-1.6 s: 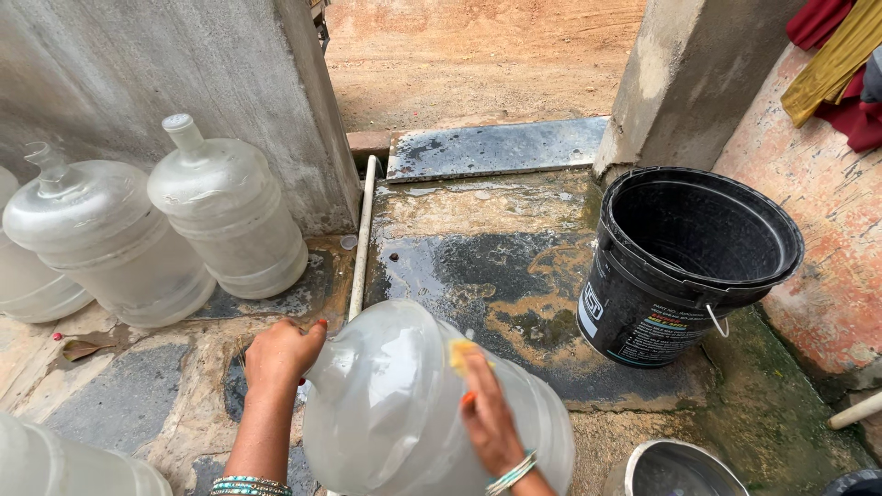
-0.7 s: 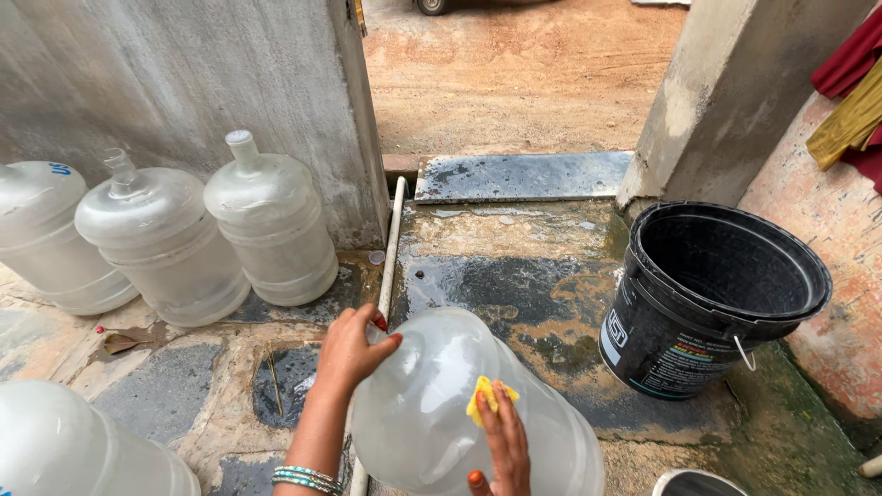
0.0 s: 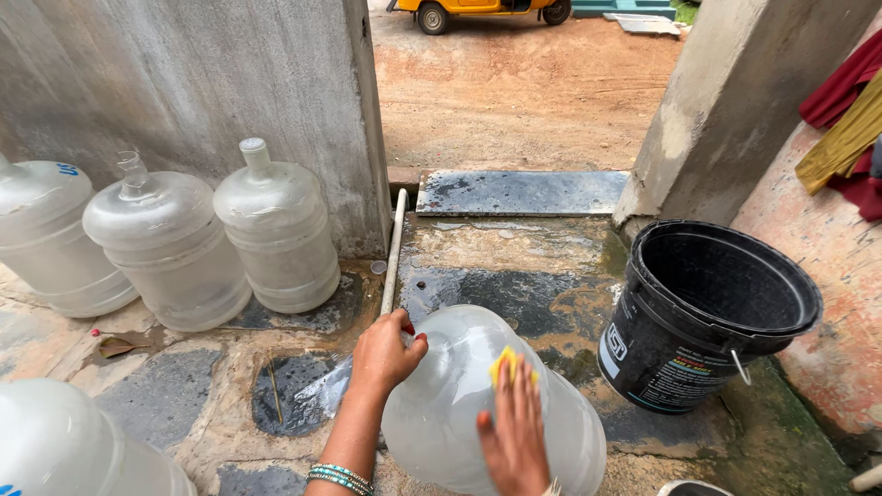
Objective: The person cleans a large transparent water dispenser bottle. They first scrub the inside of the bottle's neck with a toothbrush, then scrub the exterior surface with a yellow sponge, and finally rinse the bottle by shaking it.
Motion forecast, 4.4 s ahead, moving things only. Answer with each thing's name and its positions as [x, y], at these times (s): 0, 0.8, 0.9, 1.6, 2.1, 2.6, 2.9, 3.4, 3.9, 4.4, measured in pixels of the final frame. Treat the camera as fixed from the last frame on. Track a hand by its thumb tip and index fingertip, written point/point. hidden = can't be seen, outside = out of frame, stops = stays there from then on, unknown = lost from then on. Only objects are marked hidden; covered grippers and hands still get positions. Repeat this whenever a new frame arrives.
large transparent water bottle: [489, 406] [505, 411] [504, 409] [492, 397] [486, 399] [487, 407] [481, 412] [473, 424] [469, 429] [472, 435]
yellow sponge: [511, 368] [474, 391] [444, 431] [469, 421] [499, 415] [542, 373] [537, 377] [506, 371] [494, 383] [481, 397]
left hand: [421, 340]/[406, 335] [448, 336]/[431, 334] [451, 338]/[434, 334] [438, 333]/[422, 332] [425, 331]/[409, 325] [418, 349]/[401, 342] [405, 357]/[388, 347] [386, 366]/[374, 358] [385, 358]/[372, 355] [381, 353]/[365, 362]
right hand: [477, 408]/[511, 358] [450, 451]/[473, 385] [445, 471]/[442, 419] [452, 443]/[450, 414] [485, 441]/[493, 386] [557, 407]/[546, 372] [544, 403]/[544, 376] [534, 409]/[508, 368] [632, 457]/[573, 462] [497, 464]/[476, 403]

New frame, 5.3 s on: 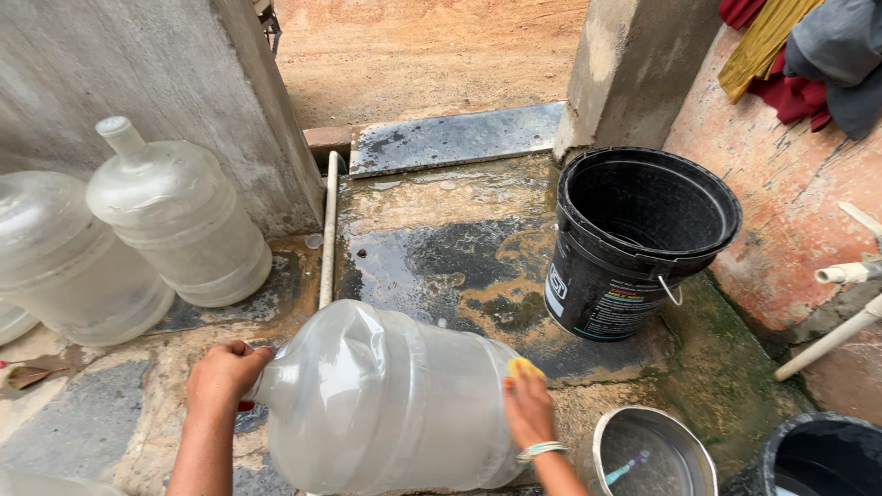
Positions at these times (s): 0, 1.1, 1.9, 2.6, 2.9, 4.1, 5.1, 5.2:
large transparent water bottle: [393, 401] [396, 398] [411, 399] [411, 395] [415, 388] [426, 370] stops
yellow sponge: [522, 369] [505, 368] [462, 346] [438, 382] [439, 378] [434, 350] [368, 390] [382, 382]
left hand: [270, 350]/[259, 365] [266, 348]/[259, 363] [294, 349]/[253, 357] [291, 341]/[268, 337] [314, 332]/[297, 321] [355, 318]/[331, 315] [366, 318]/[348, 312] [362, 316]/[343, 301]
right hand: [505, 377]/[517, 358] [477, 391]/[500, 363] [451, 391]/[457, 351] [419, 457]/[439, 384] [413, 439]/[432, 372] [398, 415]/[410, 351] [335, 461]/[334, 411] [312, 456]/[314, 400]

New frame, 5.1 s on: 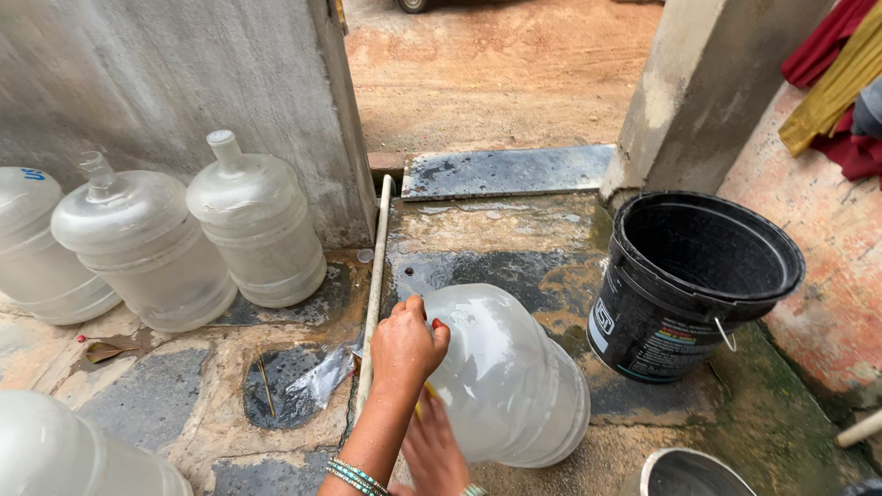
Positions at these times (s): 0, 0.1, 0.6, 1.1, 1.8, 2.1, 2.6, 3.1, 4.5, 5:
large transparent water bottle: [493, 378] [493, 377] [486, 374] [482, 371] [486, 381] [479, 387] [474, 400] [480, 398] [464, 404] [459, 402]
yellow sponge: [426, 395] [441, 389] [526, 353] [513, 379] [514, 389] [582, 396] [581, 387] [551, 367] [587, 403] [530, 368]
left hand: [434, 324]/[418, 318] [432, 322]/[414, 307] [425, 319]/[410, 315] [412, 321]/[396, 317] [406, 332]/[396, 326] [394, 338]/[384, 331] [377, 355]/[371, 351] [384, 353]/[375, 347] [362, 341]/[347, 343] [357, 344]/[340, 353]
right hand: [391, 462]/[395, 412] [369, 454]/[375, 399] [503, 416]/[530, 351] [479, 440]/[510, 376] [491, 450]/[519, 390] [585, 397]/[580, 378] [582, 393]/[579, 374] [560, 381]/[551, 361] [613, 389]/[581, 400] [526, 391]/[523, 379]

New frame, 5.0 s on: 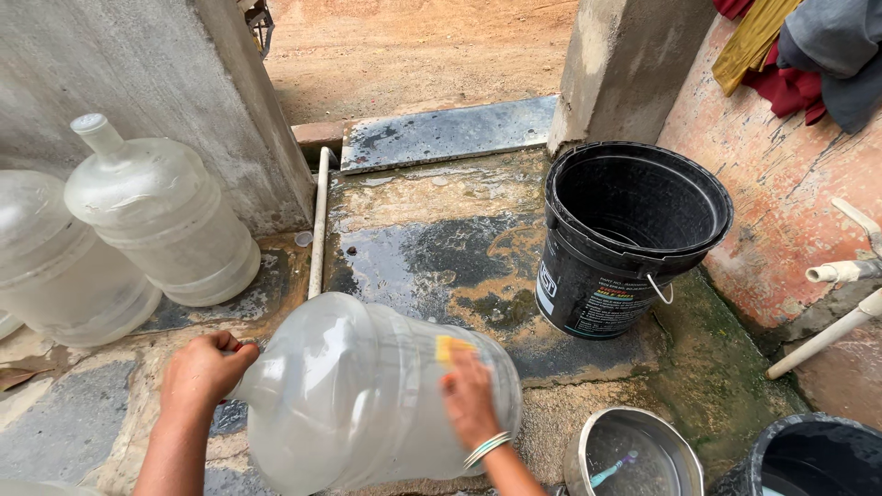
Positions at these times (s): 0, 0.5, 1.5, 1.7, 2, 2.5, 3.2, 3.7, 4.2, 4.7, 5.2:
large transparent water bottle: [378, 395] [382, 388] [391, 400] [389, 406] [388, 403] [388, 395] [395, 393] [397, 390] [396, 384] [388, 383] [396, 391]
yellow sponge: [452, 350] [387, 381] [474, 351] [399, 355] [508, 368] [409, 354] [392, 335] [402, 407] [499, 356] [497, 343] [476, 345]
left hand: [254, 351]/[238, 363] [263, 344]/[250, 351] [291, 351]/[256, 344] [287, 351]/[249, 351] [283, 345]/[249, 347] [301, 338]/[270, 326] [322, 337]/[299, 329] [310, 333]/[290, 329] [300, 338]/[281, 334] [289, 339]/[267, 334] [290, 346]/[270, 341]
right hand: [445, 376]/[448, 361] [407, 432]/[389, 382] [478, 361]/[466, 340] [424, 412]/[400, 358] [502, 380]/[507, 359] [400, 418]/[418, 347] [354, 399]/[377, 340] [393, 446]/[384, 412] [493, 371]/[496, 340] [500, 352]/[507, 335] [476, 361]/[482, 340]

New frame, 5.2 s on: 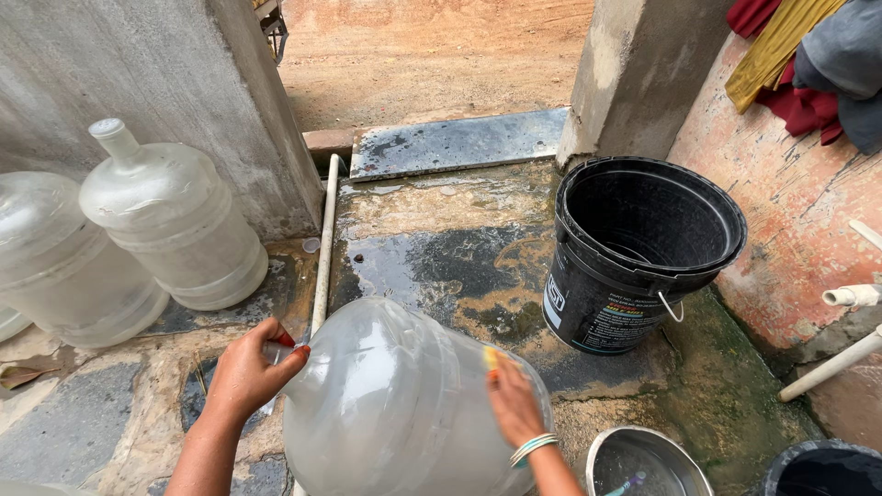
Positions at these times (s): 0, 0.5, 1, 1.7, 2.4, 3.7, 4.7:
large transparent water bottle: [411, 405] [403, 415] [396, 408] [392, 406] [402, 403] [407, 398] [405, 382]
yellow sponge: [491, 360] [534, 385] [457, 364] [532, 389] [492, 381] [404, 428] [480, 368]
left hand: [307, 356]/[288, 349] [288, 358]/[271, 358] [276, 362]/[261, 372] [277, 361]/[261, 370] [290, 353]/[267, 359] [313, 331]/[286, 327] [337, 330]/[314, 319]
right hand: [491, 376]/[496, 354] [553, 376]/[537, 376] [443, 404]/[456, 359] [547, 391]/[527, 385] [467, 415]/[489, 374] [358, 494]/[386, 421] [454, 417]/[482, 367]

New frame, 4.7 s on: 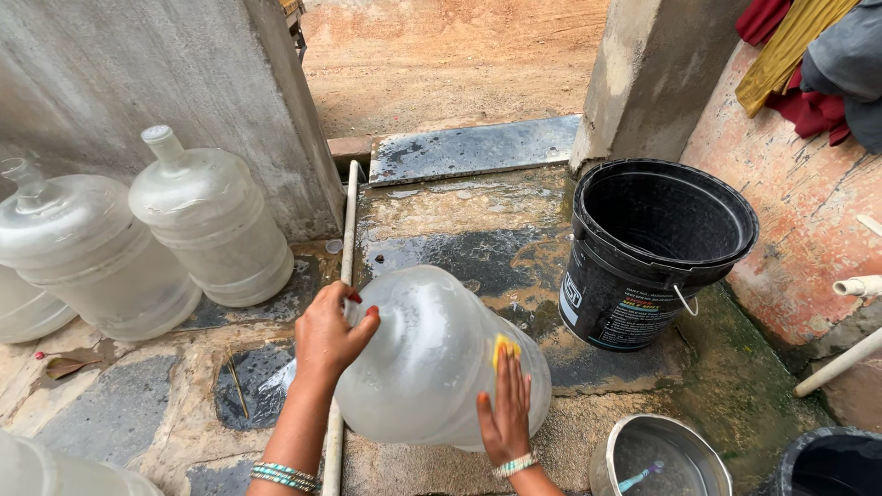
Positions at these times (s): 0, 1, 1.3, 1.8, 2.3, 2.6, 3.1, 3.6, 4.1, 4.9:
large transparent water bottle: [438, 361] [427, 356] [424, 363] [426, 391] [422, 397] [421, 391] [425, 375] [420, 383] [426, 390] [386, 367]
yellow sponge: [506, 351] [464, 365] [496, 366] [534, 368] [509, 357] [437, 345] [473, 354] [526, 433] [550, 389] [497, 360]
left hand: [375, 312]/[353, 303] [350, 319]/[327, 312] [344, 328]/[324, 319] [329, 339]/[315, 337] [326, 333]/[313, 333] [322, 334]/[309, 333] [324, 322]/[305, 326] [320, 327]/[301, 329] [321, 324]/[286, 318] [454, 334]/[444, 312]
right hand: [483, 396]/[507, 351] [462, 428]/[480, 368] [576, 395]/[545, 399] [567, 352]/[529, 356] [525, 346]/[512, 341] [450, 399]/[441, 350] [471, 412]/[468, 362] [558, 401]/[536, 401] [529, 381]/[538, 387] [496, 372]/[500, 351]

